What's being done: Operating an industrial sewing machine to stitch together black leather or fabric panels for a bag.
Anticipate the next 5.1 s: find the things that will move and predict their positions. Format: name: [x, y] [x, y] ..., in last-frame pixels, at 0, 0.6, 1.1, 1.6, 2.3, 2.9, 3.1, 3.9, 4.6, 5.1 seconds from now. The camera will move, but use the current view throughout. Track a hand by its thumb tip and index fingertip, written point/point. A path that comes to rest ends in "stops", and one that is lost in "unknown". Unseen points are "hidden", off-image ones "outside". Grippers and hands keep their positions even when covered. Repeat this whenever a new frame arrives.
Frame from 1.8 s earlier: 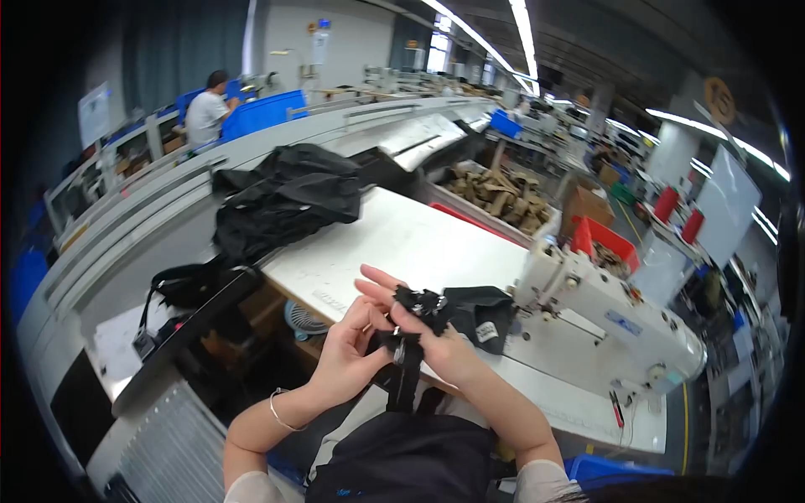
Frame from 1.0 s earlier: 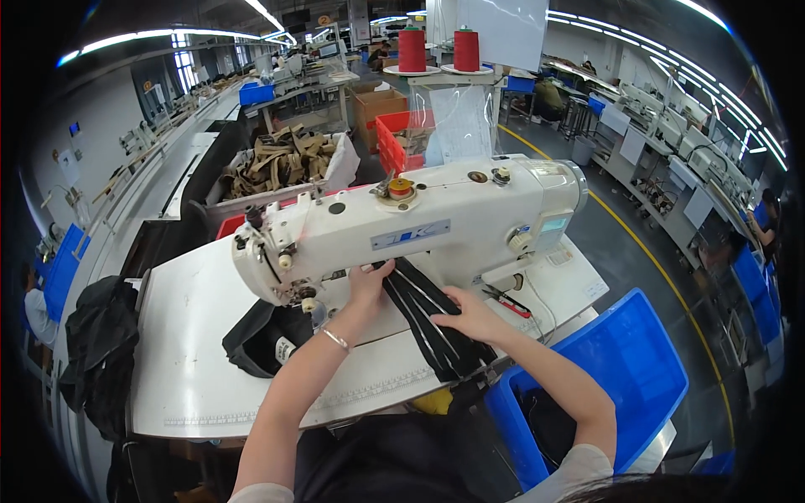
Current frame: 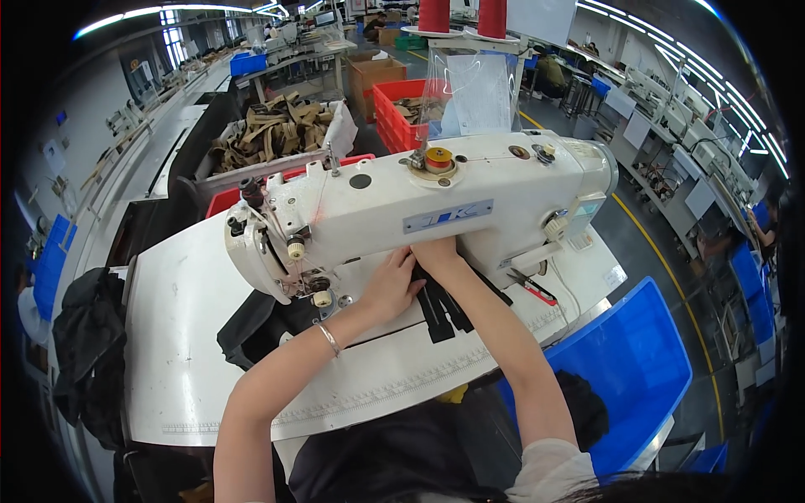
bundle of black zippers: [444, 302] [462, 279] [426, 283] stops
single black zipper: hidden [513, 305] [412, 355] [312, 408] [310, 458] [353, 456] [348, 394] [346, 361] [342, 369] [349, 372]
left hand: [419, 281]/[418, 250] [443, 243]/[434, 230] [392, 406]/[402, 343] [309, 414]/[306, 394] [160, 448]/[169, 453] [288, 427]/[300, 432] [335, 383]/[326, 351] [324, 351]/[321, 331] stops
right hand: [409, 226]/[411, 214] [523, 300]/[505, 272] [423, 372]/[433, 304] [321, 406]/[309, 388] [571, 351]/[560, 362] [354, 458]/[336, 440] [352, 393]/[334, 365] [356, 337]/[341, 323] [351, 343]/[335, 329] [360, 343]/[342, 333]

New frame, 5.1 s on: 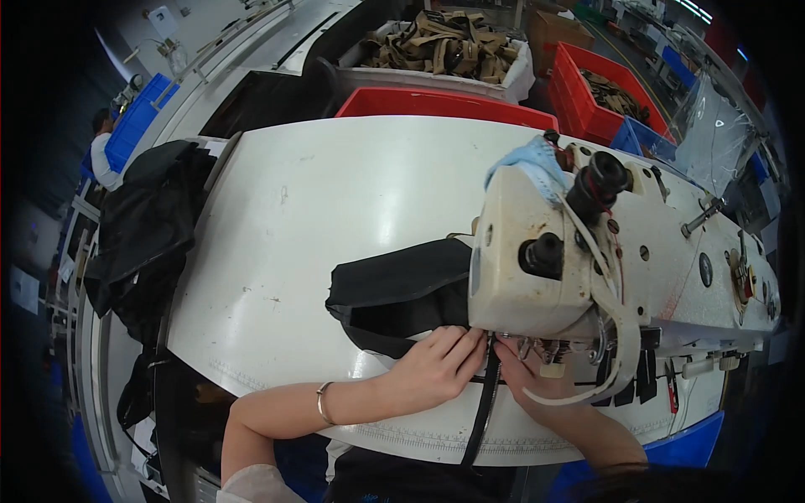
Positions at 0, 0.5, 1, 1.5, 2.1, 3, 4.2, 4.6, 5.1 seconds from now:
single black zipper: [484, 402] [489, 402] [477, 399] [467, 402] stops
black fabric bag piece with white label: [402, 297] [402, 297] [382, 285] [342, 295] [342, 286] [336, 289] [344, 290] stops
left hand: [460, 368]/[477, 339] [469, 368]/[476, 342] [438, 338]/[469, 318] [420, 361]/[452, 344] [427, 341]/[437, 329] [426, 353]/[452, 339] [429, 372]/[459, 342] [429, 366]/[458, 344] [444, 360]/[449, 350]
right hand: [506, 368]/[497, 353] [517, 365]/[505, 346] [503, 382]/[492, 360] [484, 385]/[478, 371] [491, 379]/[469, 362] [482, 388]/[477, 378] [481, 381]/[475, 357] [481, 378]/[476, 356] [479, 390]/[470, 366]

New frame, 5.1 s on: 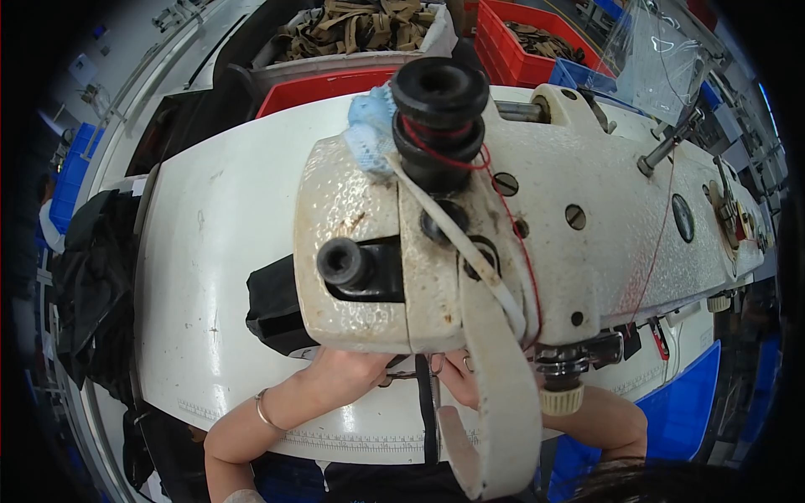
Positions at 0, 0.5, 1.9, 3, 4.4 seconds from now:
black fabric bag piece with white label: [277, 307] [284, 313] [284, 314] [279, 300] [297, 301]
left hand: [391, 359]/[393, 348] [394, 367]/[410, 344] [394, 360]/[408, 338] [390, 351]/[408, 331] [388, 359]/[398, 342]
right hand: [440, 381]/[425, 356] [448, 368]/[424, 352] [437, 368]/[430, 370] [443, 363]/[435, 355] [454, 366]/[445, 354]

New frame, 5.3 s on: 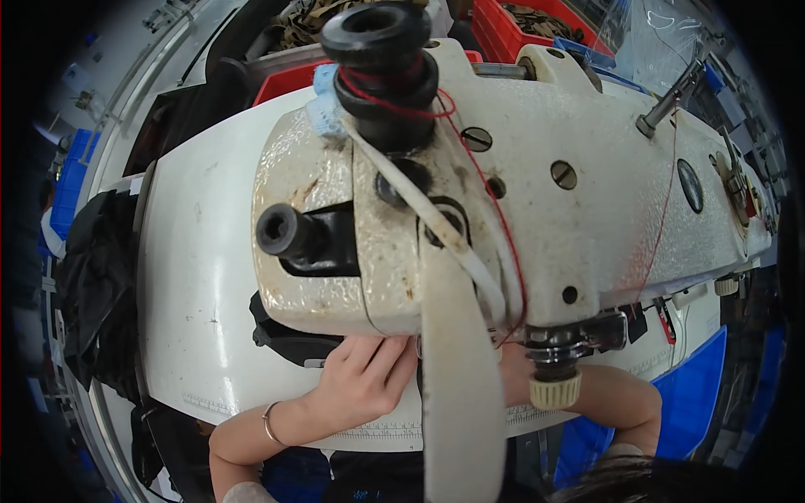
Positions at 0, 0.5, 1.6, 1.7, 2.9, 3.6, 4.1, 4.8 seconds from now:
black fabric bag piece with white label: [289, 340] [292, 348] [293, 291] [293, 288] [312, 311] [364, 353] [363, 360] [367, 355]
left hand: [400, 369]/[409, 350] [397, 383]/[408, 365] [392, 333]/[411, 311] [394, 334]/[412, 311] [266, 293]/[281, 294] [395, 443]/[413, 431] [392, 445]/[407, 434] [405, 441]/[418, 428]
right hand: [446, 373]/[443, 361] [451, 380]/[459, 372] [455, 343]/[448, 337] [453, 343]/[446, 337] [445, 456]/[441, 452] [447, 464]/[443, 447] stops

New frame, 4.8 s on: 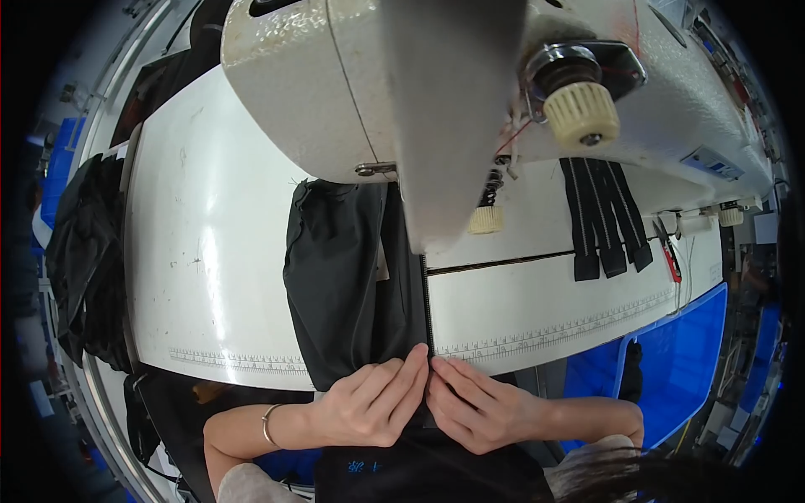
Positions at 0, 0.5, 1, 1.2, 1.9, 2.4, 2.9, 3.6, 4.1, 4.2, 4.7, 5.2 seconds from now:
single black zipper: [424, 306] [423, 301] [421, 296] [422, 298] [425, 306] [423, 294] [422, 272] [425, 287] hidden hidden hidden [448, 297]
black fabric bag piece with white label: [353, 279] [355, 279] [352, 283] [340, 284] [355, 284] [355, 290] [346, 276] hidden hidden hidden hidden [298, 245]
left hand: [398, 379]/[412, 362] [402, 379]/[413, 363] [399, 382]/[413, 364] [385, 389]/[397, 375] [404, 381]/[414, 364] [404, 383]/[416, 364] [397, 325]/[413, 292] [362, 271]/[374, 240] [373, 280]/[398, 257] [372, 280]/[397, 256] [373, 285]/[396, 264] [363, 274]/[400, 245]

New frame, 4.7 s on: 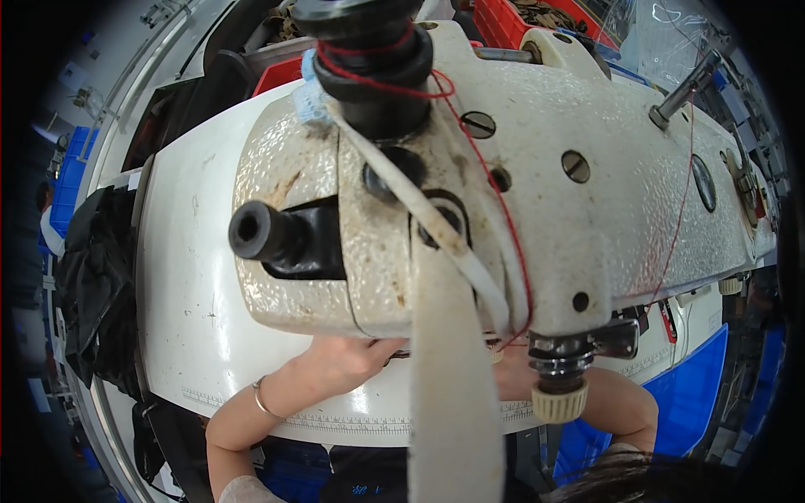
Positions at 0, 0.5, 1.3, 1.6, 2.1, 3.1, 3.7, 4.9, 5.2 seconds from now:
single black zipper: hidden [452, 368] [484, 405] [416, 434] [405, 332] [400, 365] [424, 357] [418, 359] [423, 355]
black fabric bag piece with white label: hidden [312, 315] [307, 272] [319, 322] [259, 322] [256, 308] [266, 273] [262, 276] [263, 267]
left hand: [383, 350]/[405, 333] [374, 344]/[409, 321] [377, 295]/[390, 283] [382, 393]/[397, 370] [347, 367]/[347, 351] [378, 308]/[392, 276] [404, 258]/[409, 218] [374, 265]/[380, 243] [303, 316]/[318, 278]
right hand: [463, 368]/[466, 365] [463, 341]/[464, 317] [461, 310]/[460, 305] [434, 442]/[410, 426] [397, 329]/[392, 328] [432, 357]/[407, 343] [451, 327]/[427, 317] [449, 329]/[437, 320] [454, 331]/[434, 311]

